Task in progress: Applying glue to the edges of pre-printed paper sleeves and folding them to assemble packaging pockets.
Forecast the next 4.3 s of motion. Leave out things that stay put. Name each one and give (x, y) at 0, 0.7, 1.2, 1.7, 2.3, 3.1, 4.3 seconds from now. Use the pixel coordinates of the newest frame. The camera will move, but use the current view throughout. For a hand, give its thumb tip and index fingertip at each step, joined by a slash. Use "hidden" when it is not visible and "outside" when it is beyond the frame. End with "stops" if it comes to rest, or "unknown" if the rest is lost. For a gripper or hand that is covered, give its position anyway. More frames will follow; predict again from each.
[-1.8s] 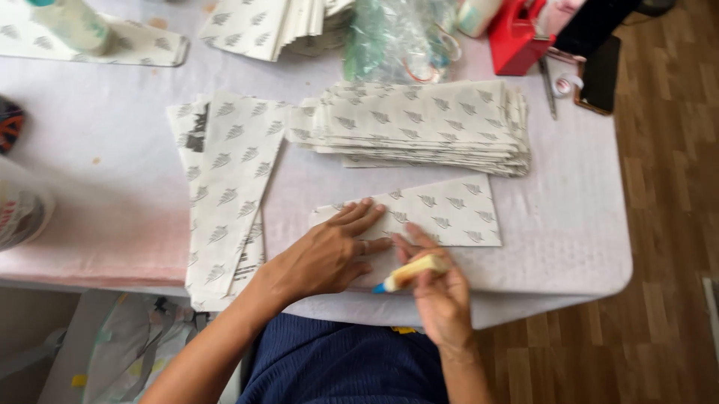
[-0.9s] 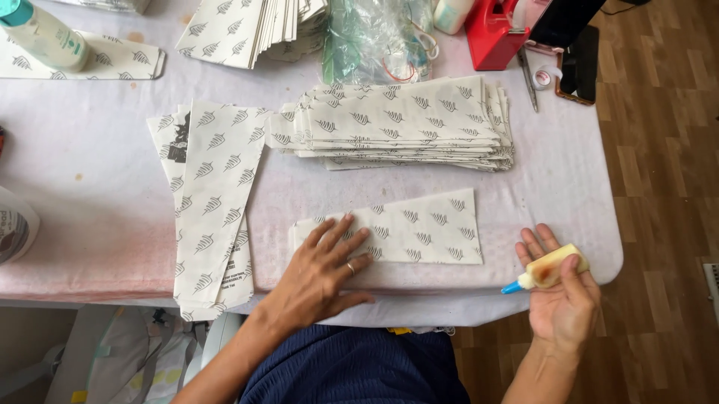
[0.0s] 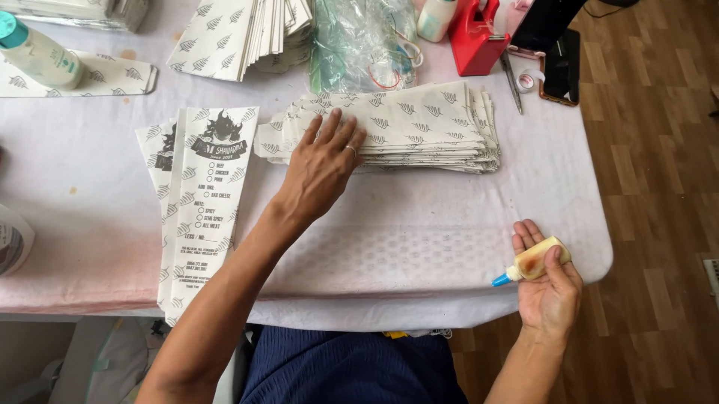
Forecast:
glue bottle with blue tip: (535, 261) (498, 273) (533, 253) (498, 239) (515, 237) (360, 242) (467, 270)
leaf-printed paper sleeve: (384, 119) (391, 214) stops
left hand: (359, 156)/(364, 129) (344, 248)/(360, 237) (336, 243)/(357, 235) (351, 232)/(349, 233) (343, 229)/(340, 229) (348, 215)/(339, 220) (358, 277)/(365, 242)
right hand: (555, 246)/(535, 233) (512, 257)/(486, 243) (537, 256)/(552, 249) (492, 239)/(509, 234) (519, 235)/(533, 234) (344, 247)/(357, 240) (484, 264)/(471, 242)

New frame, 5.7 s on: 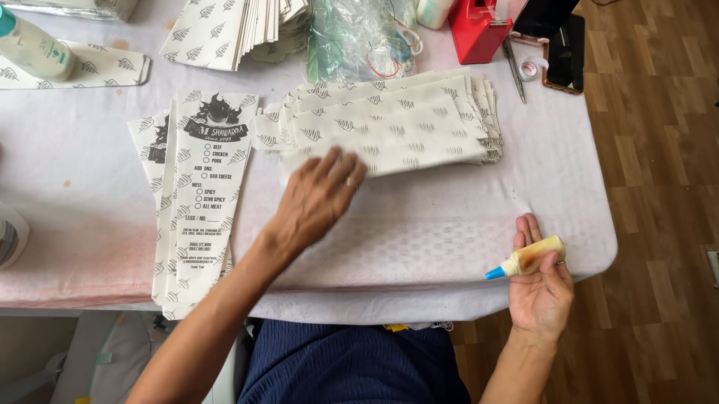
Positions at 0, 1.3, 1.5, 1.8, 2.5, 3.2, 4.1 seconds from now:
glue bottle with blue tip: (530, 258) (481, 248) (517, 253) (500, 248) (339, 231) (415, 279) (498, 278)
leaf-printed paper sleeve: (384, 137) (385, 210) (387, 211) (386, 211) (390, 212) (381, 215) (379, 219)
left hand: (344, 177)/(361, 165) (349, 215)/(334, 219) (347, 209)/(336, 212) (344, 208)/(340, 205) (351, 201)/(341, 202) (334, 259)/(351, 241) (373, 287)/(380, 241)
right hand: (553, 250)/(536, 227) (474, 248)/(488, 244) (514, 249)/(528, 246) (499, 246)/(514, 244) (329, 236)/(342, 229) (424, 280)/(422, 249) (509, 275)/(507, 251)

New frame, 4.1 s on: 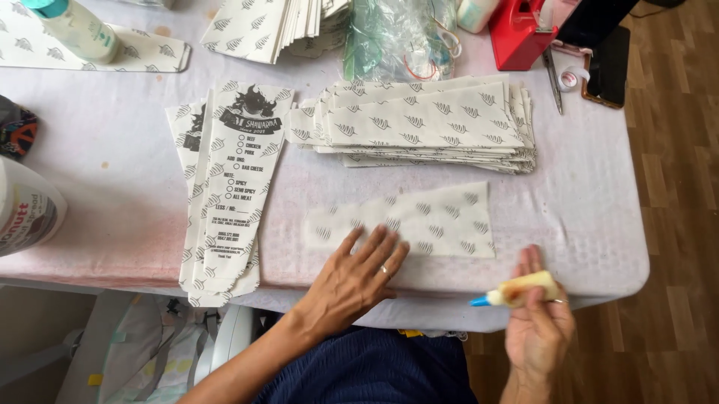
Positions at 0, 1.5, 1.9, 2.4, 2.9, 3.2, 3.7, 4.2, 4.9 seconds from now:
glue bottle with blue tip: (522, 291) (507, 294) (557, 281) (537, 273) (501, 264) (419, 243) (364, 229) (457, 294) (494, 302)
leaf-printed paper sleeve: (404, 222) (223, 193) stops
leaf-printed paper sleeve: (418, 114) (406, 223) (407, 223) (411, 224) (410, 221) (414, 215) (420, 217) (404, 223) (405, 225)
left hand: (394, 291)/(406, 245) (354, 244)/(371, 230) (353, 225)/(360, 234) (364, 215)/(354, 214) (364, 210)/(359, 208) (363, 202)/(357, 202) (365, 205)/(358, 206) (351, 263)/(367, 241) (352, 273)/(310, 219)
right hand: (536, 289)/(534, 264) (518, 289)/(507, 267) (567, 286)/(573, 278) (532, 272)/(551, 268) (497, 263)/(509, 262) (411, 245)/(426, 239) (364, 236)/(377, 223) (470, 296)/(469, 266) (508, 299)/(503, 279)

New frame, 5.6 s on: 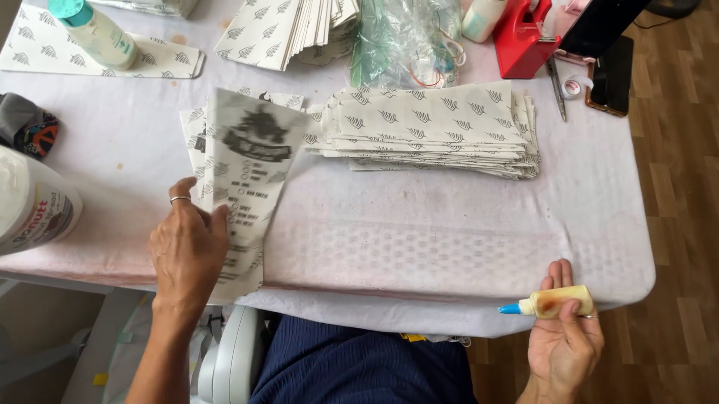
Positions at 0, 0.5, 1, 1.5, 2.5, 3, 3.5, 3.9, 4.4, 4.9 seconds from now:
glue bottle with blue tip: (554, 303) (551, 300) (546, 304) (555, 270) (559, 237) (413, 245) (424, 272) (534, 264) (543, 265) (525, 266)
leaf-printed paper sleeve: (247, 185) (238, 196) stops
leaf-printed paper sleeve: (427, 113) (427, 113) (423, 213) (429, 218) (432, 217) (433, 210) (428, 214) (430, 218) (430, 220) (423, 224)
left hand: (222, 209)/(192, 184) (378, 162)/(381, 122) (368, 251)/(381, 232) (368, 245)/(386, 242) (377, 230)/(374, 229) (373, 217)/(369, 219) (379, 266)/(391, 246) (385, 277)/(392, 247) (381, 296)/(393, 253) (354, 295)/(334, 268)
right hand: (573, 299)/(567, 279) (568, 297)/(564, 278) (566, 299)/(553, 277) (553, 275)/(571, 266) (559, 232)/(569, 234) (408, 248)/(421, 240) (434, 270)/(425, 238) (549, 264)/(546, 236) (560, 263)/(556, 235) (539, 259)/(523, 239)

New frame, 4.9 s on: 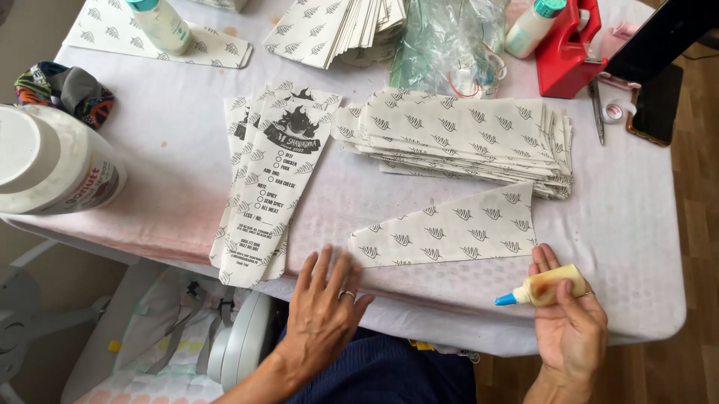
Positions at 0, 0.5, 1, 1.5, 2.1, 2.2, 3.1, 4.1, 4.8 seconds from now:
glue bottle with blue tip: (548, 287) (594, 299) (590, 301) (595, 301) (595, 306) (579, 305) (575, 290) (436, 285) (517, 311)
leaf-printed paper sleeve: (449, 232) (416, 269) (266, 178) stops
leaf-printed paper sleeve: (458, 126) (458, 126) (458, 126) (463, 142) (445, 232) (448, 233) (453, 232) (450, 237) (447, 234)
left hand: (373, 295)/(356, 266) (404, 296)/(429, 280) (256, 174)/(257, 148) (397, 168)/(413, 158) (380, 248)/(404, 238) (378, 243)/(397, 240) (392, 220)/(390, 222) (381, 263)/(404, 238) (383, 269)/(400, 247)
right hand: (565, 281)/(549, 260) (616, 295)/(600, 271) (611, 297)/(599, 274) (616, 297)/(601, 274) (597, 313)/(612, 303) (581, 311)/(601, 306) (576, 287)/(594, 289) (443, 289)/(444, 261) (532, 309)/(528, 287)

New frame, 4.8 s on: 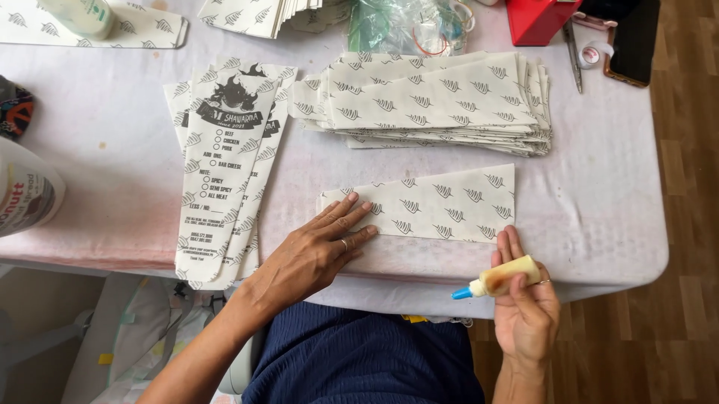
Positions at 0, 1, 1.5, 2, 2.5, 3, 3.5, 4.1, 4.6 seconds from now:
glue bottle with blue tip: (503, 278) (573, 245) stops
leaf-printed paper sleeve: (425, 206) (426, 207) (427, 207) (429, 207) (423, 205) (429, 205) (404, 209) (398, 239) (215, 173)
leaf-printed paper sleeve: (427, 97) (427, 97) (427, 97) (427, 97) (427, 97) (427, 97) (427, 97) (427, 97) (424, 185)
left hand: (360, 252)/(376, 226) (383, 232)/(390, 232) (383, 233)/(390, 232) (400, 259)/(413, 235) (391, 260)/(404, 232) (433, 223)/(432, 181) (381, 264)/(295, 189) (355, 272)/(351, 225) (231, 187)/(215, 161)
right hand: (518, 274)/(513, 251) (488, 236)/(488, 236) (491, 234)/(490, 238) (510, 252)/(511, 243) (443, 227)/(446, 183) (441, 234)/(463, 174) (449, 243)/(480, 177) (517, 195)/(520, 167) (440, 206)/(432, 199)

